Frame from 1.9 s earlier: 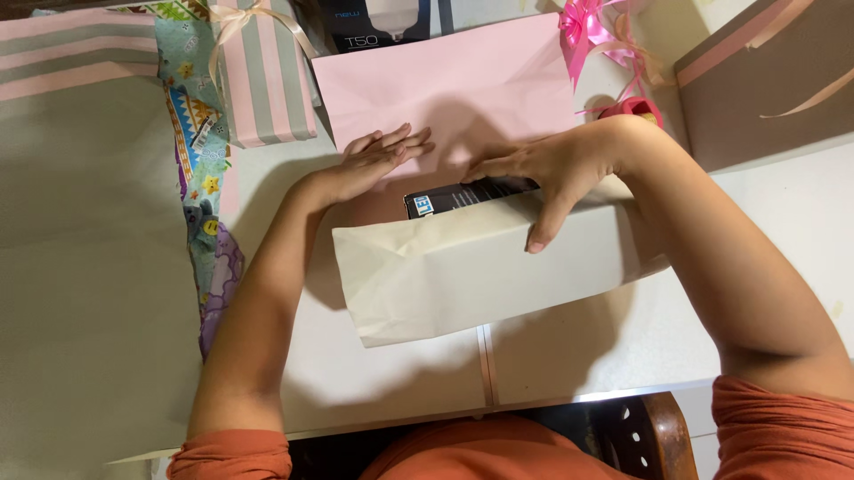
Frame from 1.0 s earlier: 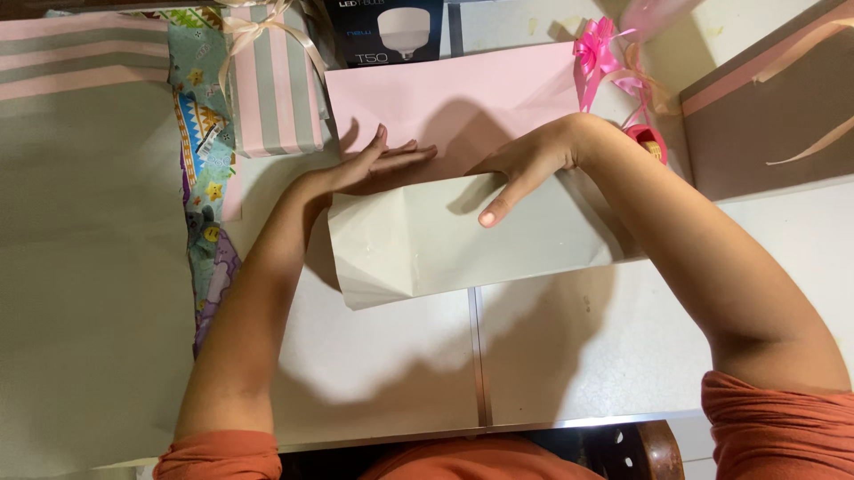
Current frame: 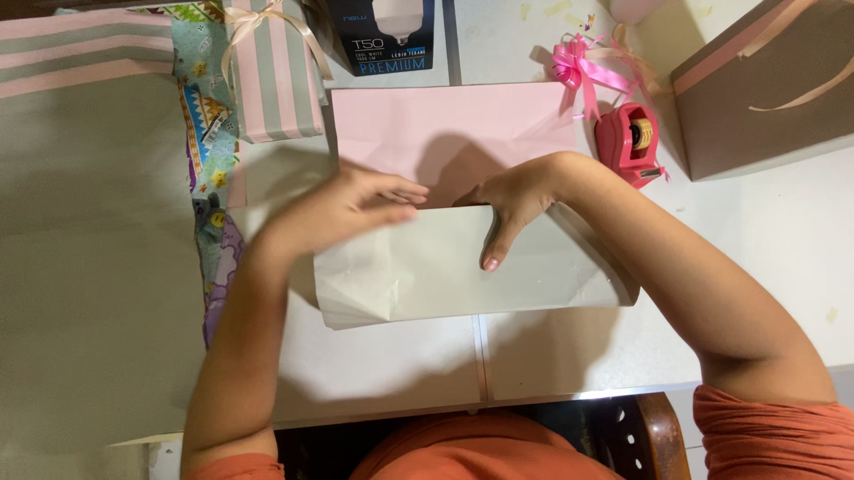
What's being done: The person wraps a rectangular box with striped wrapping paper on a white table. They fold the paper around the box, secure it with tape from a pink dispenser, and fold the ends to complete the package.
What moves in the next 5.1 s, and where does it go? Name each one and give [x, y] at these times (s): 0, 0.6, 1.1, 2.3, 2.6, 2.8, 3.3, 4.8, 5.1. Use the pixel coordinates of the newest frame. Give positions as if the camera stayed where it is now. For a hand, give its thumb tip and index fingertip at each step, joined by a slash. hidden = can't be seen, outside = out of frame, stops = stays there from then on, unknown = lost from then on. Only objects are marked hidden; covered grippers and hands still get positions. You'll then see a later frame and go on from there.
left hand: [415, 217]/[424, 194] [452, 245]/[430, 206] [369, 229]/[364, 219] [394, 232]/[388, 198] [384, 230]/[382, 211] [356, 226]/[351, 213] [417, 178]/[415, 166] [469, 227]/[455, 207] [421, 159]/[435, 159]
right hand: [493, 274]/[453, 225] [487, 269]/[440, 187] [443, 283]/[460, 197] [441, 282]/[458, 199] [442, 284]/[458, 197] [442, 283]/[458, 198] [437, 285]/[462, 199] [471, 264]/[463, 191] [439, 236]/[448, 204]

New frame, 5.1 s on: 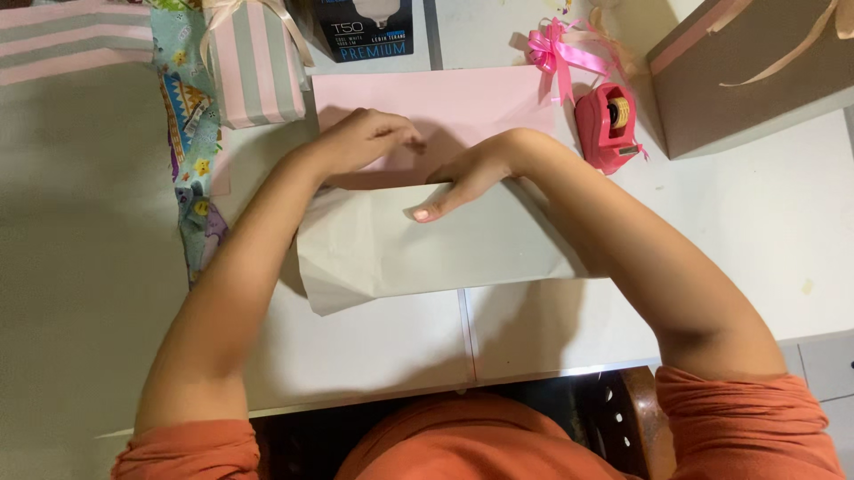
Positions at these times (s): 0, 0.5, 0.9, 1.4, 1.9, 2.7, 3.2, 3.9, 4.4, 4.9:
grey and pink striped wrapping paper: [447, 207] [448, 211] [452, 207] [450, 204] [453, 210] [452, 225] [453, 214] [450, 195] [447, 194] [452, 170]
left hand: [406, 147]/[421, 148] [405, 180]/[435, 170] [408, 171]/[429, 165] [422, 303]/[425, 183] [421, 304]/[422, 192] [420, 330]/[427, 211] [416, 280]/[425, 168] [447, 286]/[449, 156] [427, 268]/[440, 154] [419, 236]/[433, 121]
right hand: [424, 221]/[434, 192] [438, 232]/[446, 202] [438, 235]/[443, 209] [438, 234]/[431, 191] [436, 243]/[444, 150] [476, 338]/[436, 206] [472, 279]/[447, 159] [460, 196]/[449, 143] [454, 185]/[445, 152] [455, 177]/[454, 96]

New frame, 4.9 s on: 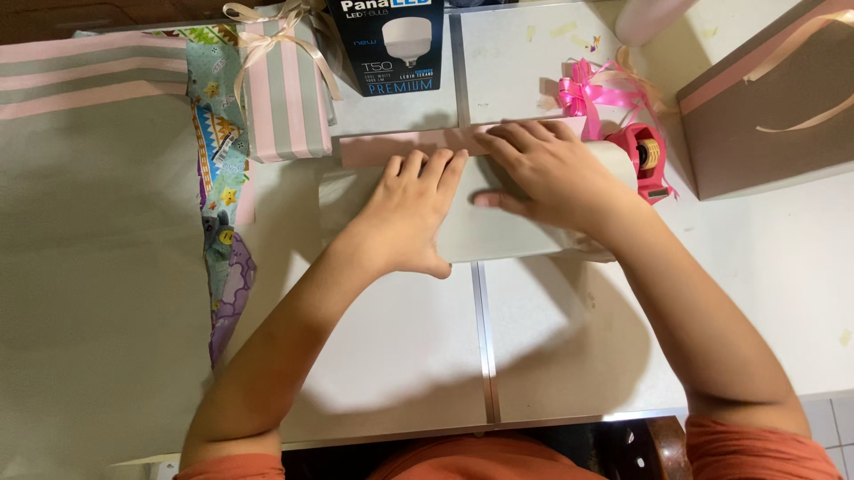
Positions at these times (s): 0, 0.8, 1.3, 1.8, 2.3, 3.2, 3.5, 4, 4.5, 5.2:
grey and pink striped wrapping paper: [474, 203] [468, 251] [472, 255] [470, 263] [474, 260] [472, 263] [475, 265] [465, 246] [437, 186] [458, 238]
left hand: [438, 265]/[456, 155] [426, 163]/[445, 162] [447, 210]/[464, 190] [445, 208]/[465, 176] [422, 195]/[433, 173] [422, 218]/[431, 213] [431, 274]/[425, 233] [398, 277]/[415, 211] [373, 233]/[394, 200] [395, 284]/[415, 251]
right hand: [477, 210]/[478, 131] [527, 306]/[488, 185] [445, 243]/[445, 207] [449, 253]/[459, 226] [445, 257]/[463, 222] [445, 249]/[496, 213] [449, 255]/[491, 215] [428, 257]/[491, 217] [418, 237]/[448, 190] [481, 291]/[506, 225]

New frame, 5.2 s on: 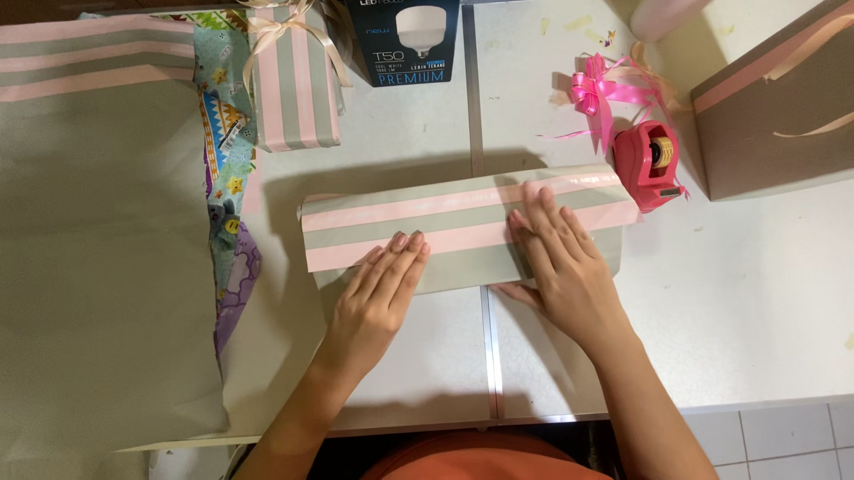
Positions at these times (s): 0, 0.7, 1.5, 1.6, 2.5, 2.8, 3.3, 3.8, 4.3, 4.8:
grey and pink striped wrapping paper: [464, 232] [462, 226] [458, 217] [457, 210] [461, 208] [461, 214] [460, 216] [463, 218] [461, 220] [463, 199]
left hand: [401, 277]/[421, 245] [475, 307]/[451, 258] [477, 216]/[447, 175] [479, 196]/[456, 170] [501, 280]/[482, 198] [484, 272]/[480, 194] [479, 264]/[468, 235] [476, 261]/[468, 203] [482, 266]/[467, 208] [484, 246]/[469, 188]
right hand: [487, 286]/[514, 219] [471, 226]/[460, 178] [459, 159]/[473, 144] [455, 137]/[473, 128] [474, 113]/[485, 119] [470, 166]/[478, 149] [476, 217]/[468, 199] [466, 254]/[471, 213] [615, 168]/[643, 120] [583, 151]/[572, 136]

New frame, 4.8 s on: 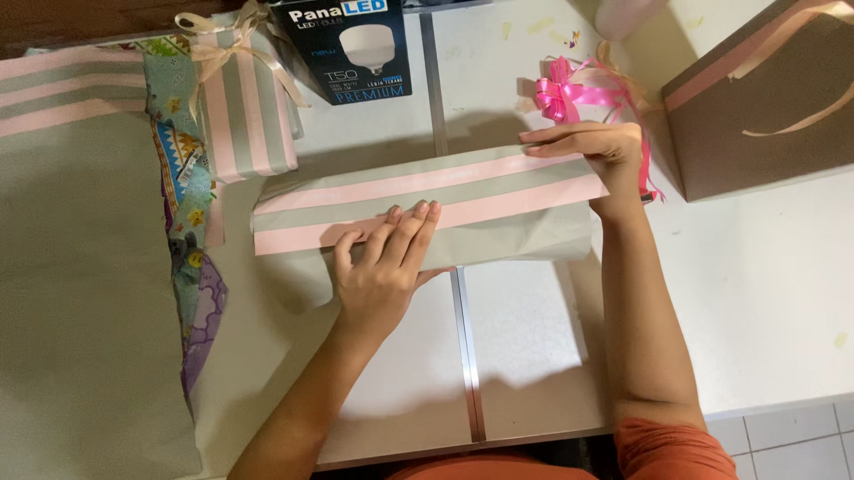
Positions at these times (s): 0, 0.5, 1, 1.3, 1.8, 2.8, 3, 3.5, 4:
grey and pink striped wrapping paper: [427, 217] [423, 209] [423, 209] [426, 203] [429, 206] [421, 205] [418, 202] [423, 193] [437, 188]
left hand: [452, 264]/[431, 207] [448, 258]/[426, 199] [428, 263]/[417, 219] [317, 211]/[291, 211] [286, 216]/[256, 179] [399, 259]/[400, 202] [400, 259]/[400, 205] [388, 254]/[385, 217] [384, 241]/[386, 216]
right hand: [547, 162]/[534, 147] [599, 125]/[607, 88] [427, 277]/[416, 171] [427, 269]/[414, 172] [425, 271]/[412, 175] [437, 253]/[448, 181] [482, 246]/[500, 188] [500, 241]/[518, 181] [626, 192]/[659, 173]

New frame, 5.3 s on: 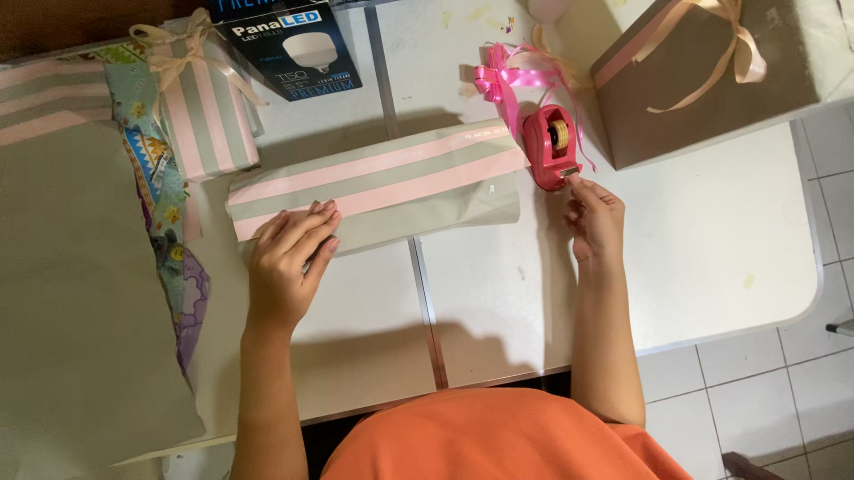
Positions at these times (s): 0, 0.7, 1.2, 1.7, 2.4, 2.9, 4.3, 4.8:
grey and pink striped wrapping paper: [379, 188] [379, 189] [385, 196] [387, 199] [383, 189] [384, 188] [381, 201] [358, 235]
piece of clear tape: [570, 173] [571, 174] [562, 201] [454, 234] [352, 226] [354, 226] hidden hidden
left hand: [336, 237]/[336, 218] [336, 237]/[338, 218] [342, 262]/[342, 223] [342, 263]/[346, 225] [354, 261]/[322, 218] [350, 269]/[338, 223] [358, 267]/[330, 227] [363, 289]/[329, 244]
right hand: [573, 175]/[568, 185] [568, 173]/[567, 193] [563, 204]/[568, 208] [470, 243]/[469, 240] [360, 231]/[377, 207] [370, 217]/[393, 204] [515, 220]/[521, 225] [446, 242]/[443, 213]

